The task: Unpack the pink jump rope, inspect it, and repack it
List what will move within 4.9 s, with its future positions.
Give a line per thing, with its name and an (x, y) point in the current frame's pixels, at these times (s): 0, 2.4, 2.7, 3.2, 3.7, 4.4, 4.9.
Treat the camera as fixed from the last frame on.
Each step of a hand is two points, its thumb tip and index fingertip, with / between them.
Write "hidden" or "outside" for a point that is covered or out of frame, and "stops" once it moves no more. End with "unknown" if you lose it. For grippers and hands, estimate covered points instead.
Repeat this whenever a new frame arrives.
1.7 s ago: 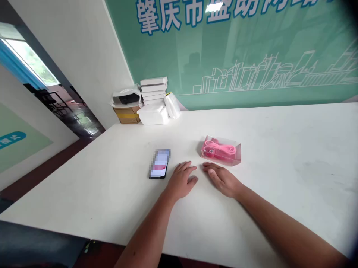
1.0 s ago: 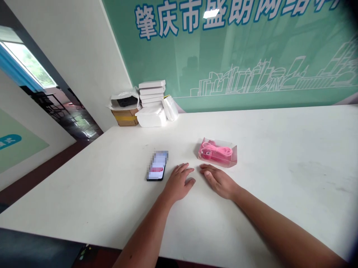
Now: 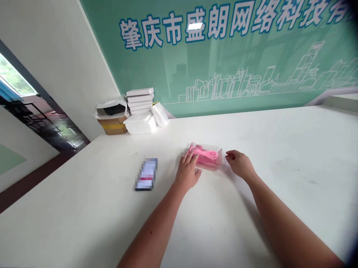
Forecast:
pink jump rope: (205, 156) (201, 161) stops
clear plastic package with pink card: (206, 156) (198, 160) (199, 161) (198, 161) (197, 161) stops
left hand: (200, 170)/(199, 154) (204, 179)/(197, 156) (201, 179)/(194, 155) (199, 178)/(191, 154) stops
right hand: (229, 158)/(226, 154) (209, 167)/(212, 166) (212, 166)/(211, 160) (207, 171)/(212, 156) (207, 175)/(212, 165) (200, 176)/(206, 164) (202, 173)/(206, 162)

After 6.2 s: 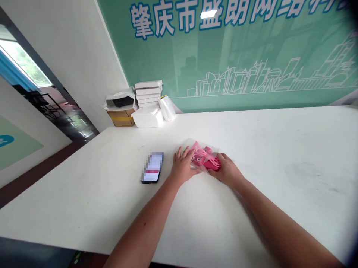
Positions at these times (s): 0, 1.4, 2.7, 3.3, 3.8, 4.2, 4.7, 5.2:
pink jump rope: (208, 160) (214, 159) (204, 168) (204, 168) (204, 168) (204, 168) (204, 170) (201, 169)
clear plastic package with pink card: (200, 153) (190, 149) (196, 147) stops
left hand: (200, 172)/(195, 150) (182, 155)/(180, 142) (186, 168)/(189, 161) (185, 170)/(183, 159) (190, 169)/(188, 162) (197, 166)/(191, 163) (196, 165)/(191, 160) (191, 162)/(188, 156)
right hand: (209, 169)/(213, 162) (217, 169)/(218, 158) (215, 161)/(213, 167) (231, 153)/(222, 157) (219, 159)/(217, 157) (212, 161)/(211, 157) (209, 164)/(209, 158) (210, 163)/(209, 154)

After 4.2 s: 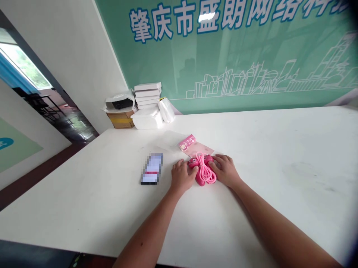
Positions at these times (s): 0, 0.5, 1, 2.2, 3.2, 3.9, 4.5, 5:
pink jump rope: (203, 169) (203, 171) (200, 170) (197, 171) (195, 171) (195, 183) stops
left hand: (196, 168)/(190, 164) (195, 166)/(190, 161) (190, 163)/(187, 157) (179, 168)/(180, 163) (181, 169)/(180, 164) (181, 180)/(179, 175) stops
right hand: (210, 162)/(209, 158) (208, 165)/(207, 159) (209, 164)/(207, 155) (212, 165)/(210, 160) (198, 183)/(196, 176) (206, 176)/(203, 176) (210, 174)/(207, 165) (210, 174)/(207, 169)

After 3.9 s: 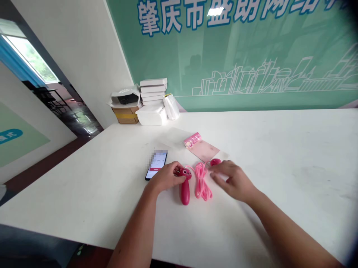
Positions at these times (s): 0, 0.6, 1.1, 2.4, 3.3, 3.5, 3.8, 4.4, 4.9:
pink jump rope: (201, 182) (201, 182) (201, 182) (201, 182) (200, 174) stops
left hand: (186, 178)/(183, 173) (187, 177)/(185, 172) (186, 178)/(184, 172) (190, 179)/(182, 176) (195, 172)/(191, 164) (194, 174)/(192, 162) (193, 175)/(191, 160) (193, 175)/(194, 170) (192, 175)/(194, 169)
right hand: (213, 175)/(209, 175) (216, 173)/(213, 164) (216, 173)/(213, 168) (214, 174)/(217, 168) (208, 172)/(210, 172) (207, 173)/(208, 169) (208, 173)/(206, 170) stops

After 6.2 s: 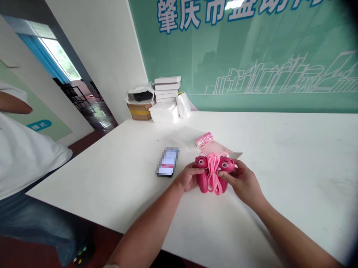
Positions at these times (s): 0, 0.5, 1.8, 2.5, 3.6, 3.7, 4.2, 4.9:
right hand: (219, 172)/(222, 163) (221, 171)/(224, 163) (221, 171)/(223, 163) (222, 170)/(222, 162) (228, 168)/(230, 162) stops

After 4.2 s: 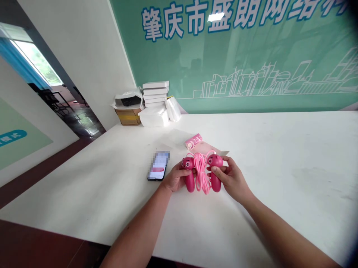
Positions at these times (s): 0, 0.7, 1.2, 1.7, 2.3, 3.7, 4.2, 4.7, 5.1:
left hand: (192, 172)/(193, 164) (193, 172)/(194, 164) (193, 173)/(193, 164) (193, 174)/(194, 165) (194, 174)/(194, 165) (198, 173)/(196, 168) (193, 170)/(188, 170) (189, 170)/(186, 161) (185, 169)/(182, 159)
right hand: (213, 166)/(216, 161) (212, 166)/(215, 160) (212, 166)/(216, 161) (212, 167)/(216, 161) (212, 166)/(214, 162) (209, 167)/(217, 167) (211, 168)/(217, 171) (213, 169)/(216, 162) (217, 170)/(218, 162)

